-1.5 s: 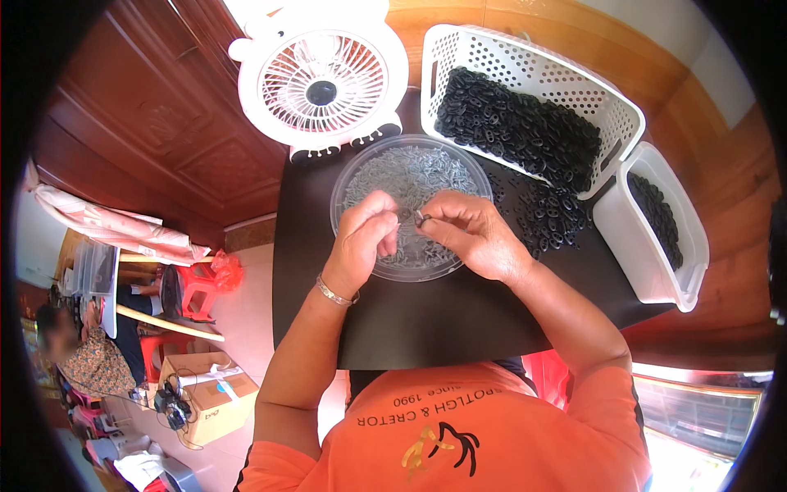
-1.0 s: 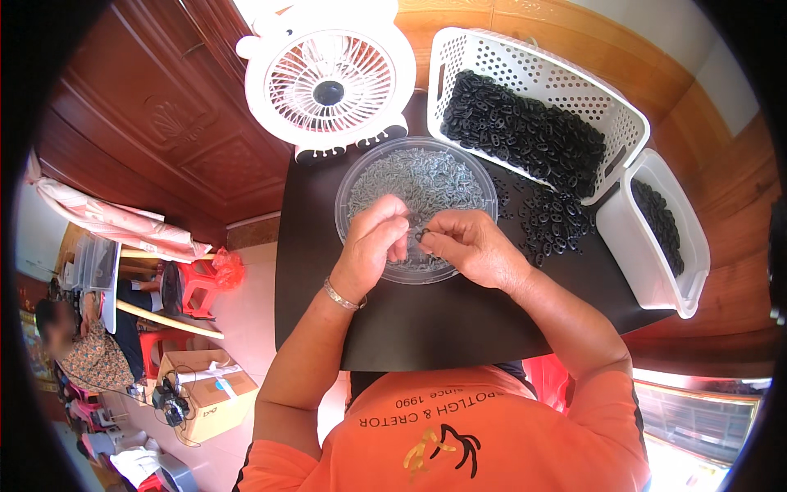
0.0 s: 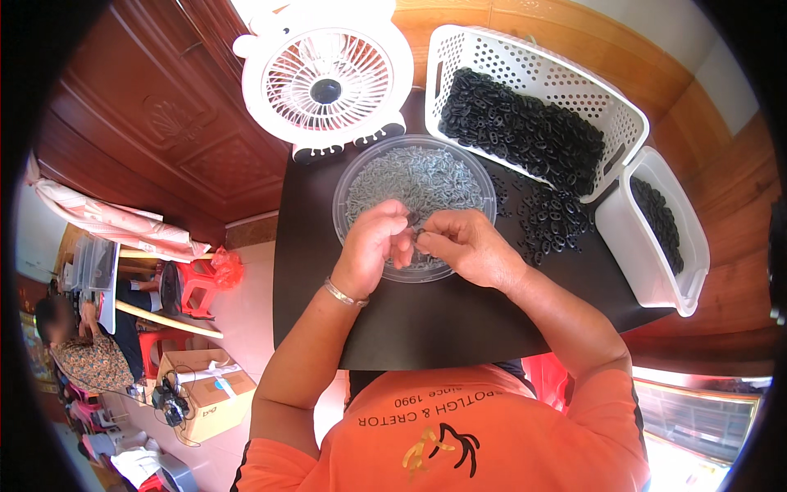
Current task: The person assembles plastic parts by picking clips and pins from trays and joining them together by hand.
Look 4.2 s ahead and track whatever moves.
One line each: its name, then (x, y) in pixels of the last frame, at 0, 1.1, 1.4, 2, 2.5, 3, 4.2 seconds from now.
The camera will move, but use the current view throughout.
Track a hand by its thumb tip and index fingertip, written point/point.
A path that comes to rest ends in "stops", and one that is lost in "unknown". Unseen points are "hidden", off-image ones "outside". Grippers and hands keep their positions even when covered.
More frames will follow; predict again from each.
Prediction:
black plastic oval clip: (417, 232) (419, 231) (420, 230) (417, 229) (424, 239) (429, 245) hidden
left hand: (399, 218)/(406, 223) (408, 223)/(410, 228) (405, 220)/(407, 226) (402, 227)/(406, 238) (411, 233)/(414, 247) (412, 235)/(416, 256) (410, 220)/(411, 227)
right hand: (425, 241)/(429, 248) (426, 238)/(427, 248) (426, 237)/(429, 249) (416, 248)/(421, 221) (421, 263)/(420, 229) (422, 266)/(426, 234) (655, 139)/(658, 134)

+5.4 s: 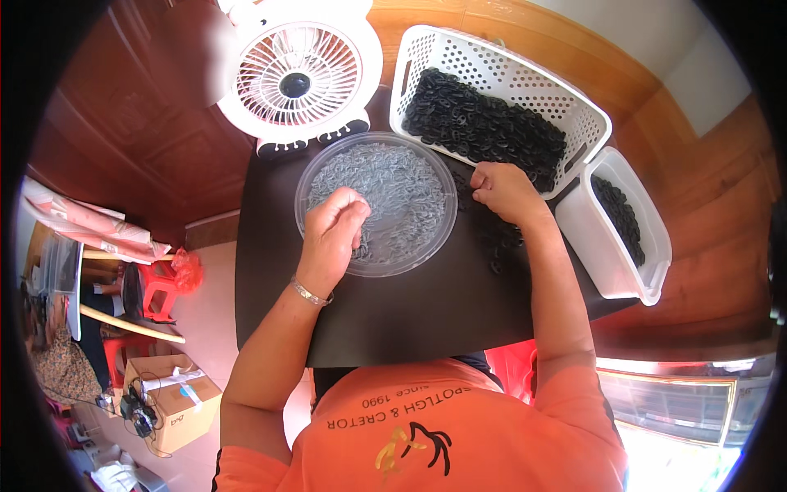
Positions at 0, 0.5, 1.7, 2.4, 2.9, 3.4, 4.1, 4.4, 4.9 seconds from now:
black plastic oval clip: hidden hidden (337, 183) (372, 205) (386, 218) (384, 219) (385, 219) (380, 221) (359, 207)
small gray pin: hidden hidden hidden (406, 192) (390, 216) (386, 218) (387, 218) hidden hidden
left hand: (362, 204)/(368, 215) (385, 218)/(385, 222) (339, 187)/(342, 198) (370, 208)/(373, 219) (384, 222)/(387, 231) (384, 223)/(385, 233) (387, 228)/(386, 236) (384, 225)/(381, 234) (356, 210)/(359, 221)
right hand: (480, 196)/(477, 186) (437, 191)/(438, 177) (392, 255)/(389, 252) (415, 191)/(408, 188) (395, 208)/(394, 215) (394, 213)/(396, 220) (391, 217)/(397, 223) (391, 221)/(397, 227) (496, 198)/(500, 194)

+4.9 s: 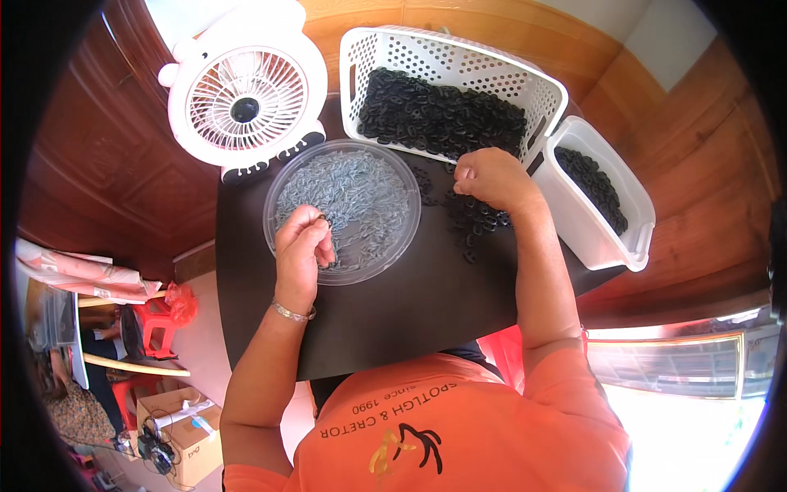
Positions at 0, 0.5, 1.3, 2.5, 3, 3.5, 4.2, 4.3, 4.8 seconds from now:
black plastic oval clip: (322, 218) (330, 222) (332, 222) (328, 217) (342, 225) (339, 227) (353, 236) (354, 237) (331, 221)
black plastic oval clip: hidden hidden hidden hidden (390, 178) (348, 196) (353, 209) (349, 209) (348, 206)
left hand: (320, 222)/(324, 232) (324, 224)/(327, 234) (325, 222)/(327, 232) (323, 219)/(329, 229) (336, 227)/(342, 234) (331, 225)/(340, 232) (347, 235)/(362, 239) (349, 237)/(365, 237) (322, 222)/(329, 230)
right hand: (461, 186)/(465, 182) (478, 172)/(477, 167) (458, 176)/(451, 176) (466, 194)/(470, 185) (398, 182)/(390, 167) (356, 203)/(344, 184) (356, 216)/(345, 212) (355, 211)/(346, 203) (356, 207)/(354, 199)

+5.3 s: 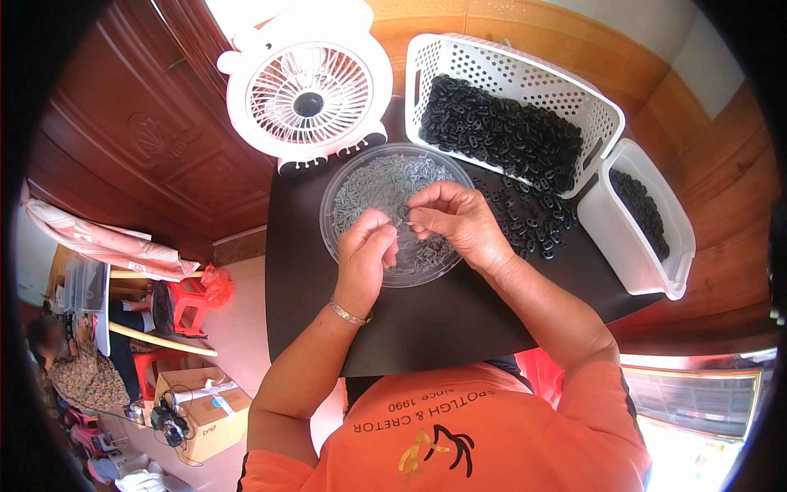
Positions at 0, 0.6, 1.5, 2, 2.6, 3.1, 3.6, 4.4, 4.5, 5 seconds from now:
black plastic oval clip: (406, 214) (407, 216) (401, 218) (407, 216) (401, 219) (393, 219) (399, 227) stops
right hand: (414, 216)/(412, 207) (419, 212)/(409, 207) (408, 224)/(404, 213) (414, 219)/(408, 206) (410, 226)/(404, 214) (392, 242)/(392, 215) (401, 245)/(397, 220) stops

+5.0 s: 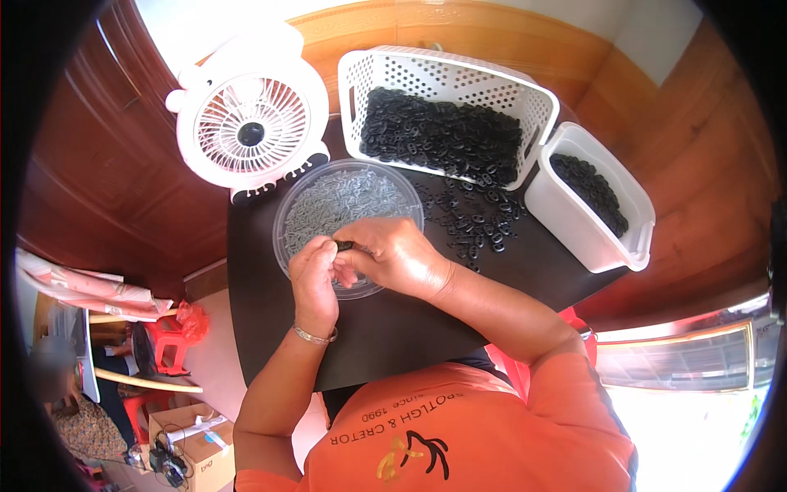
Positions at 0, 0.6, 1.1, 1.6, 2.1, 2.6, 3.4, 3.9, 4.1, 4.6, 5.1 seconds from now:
black plastic oval clip: hidden hidden hidden hidden hidden (321, 226) (325, 227) (345, 234) (349, 235) (347, 236) (323, 230)
left hand: (328, 244)/(344, 252) (313, 233)/(330, 238) (313, 230)/(325, 235) (318, 231)/(329, 237) (338, 233)/(348, 237) (324, 231)/(328, 236) (324, 232)/(327, 241) (345, 241)/(351, 240) (348, 242)/(355, 238) (346, 241)/(350, 249) (316, 232)/(324, 241)
right hand: (345, 257)/(342, 238) (522, 148)/(524, 139) (367, 243)/(368, 233) (373, 233)/(373, 226) (357, 225)/(354, 219) (362, 213)/(362, 201) (375, 218)/(380, 212) (360, 212)/(368, 223) (357, 219)/(362, 226) (353, 235)/(361, 240) (357, 223)/(362, 225)

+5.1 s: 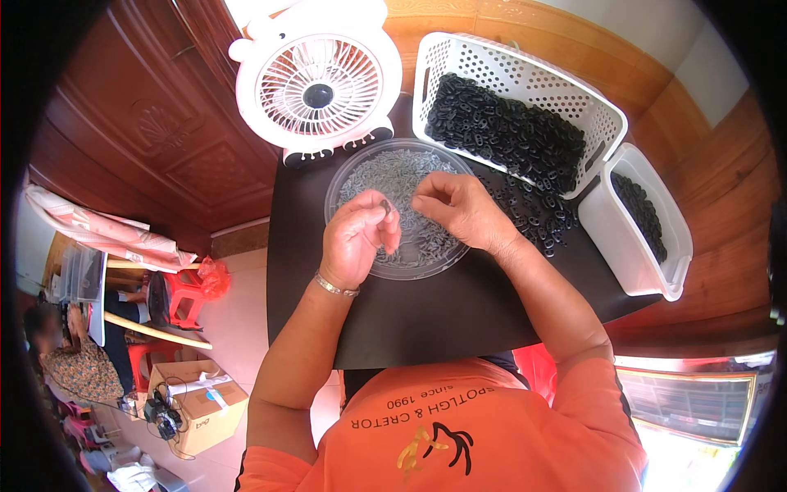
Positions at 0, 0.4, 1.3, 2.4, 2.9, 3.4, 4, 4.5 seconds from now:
black plastic oval clip: (385, 205) (396, 211) hidden (386, 208) (393, 213) (402, 230) (380, 216) (390, 222)
black plastic oval clip: hidden hidden hidden hidden hidden (475, 189) (397, 205) (403, 205)
right hand: (418, 205)/(422, 207) (409, 211)/(410, 211) (410, 211)/(411, 211) (502, 159)/(506, 160) (531, 223)/(535, 214) (477, 197)/(465, 180) (408, 204)/(403, 201) (412, 206)/(404, 198)

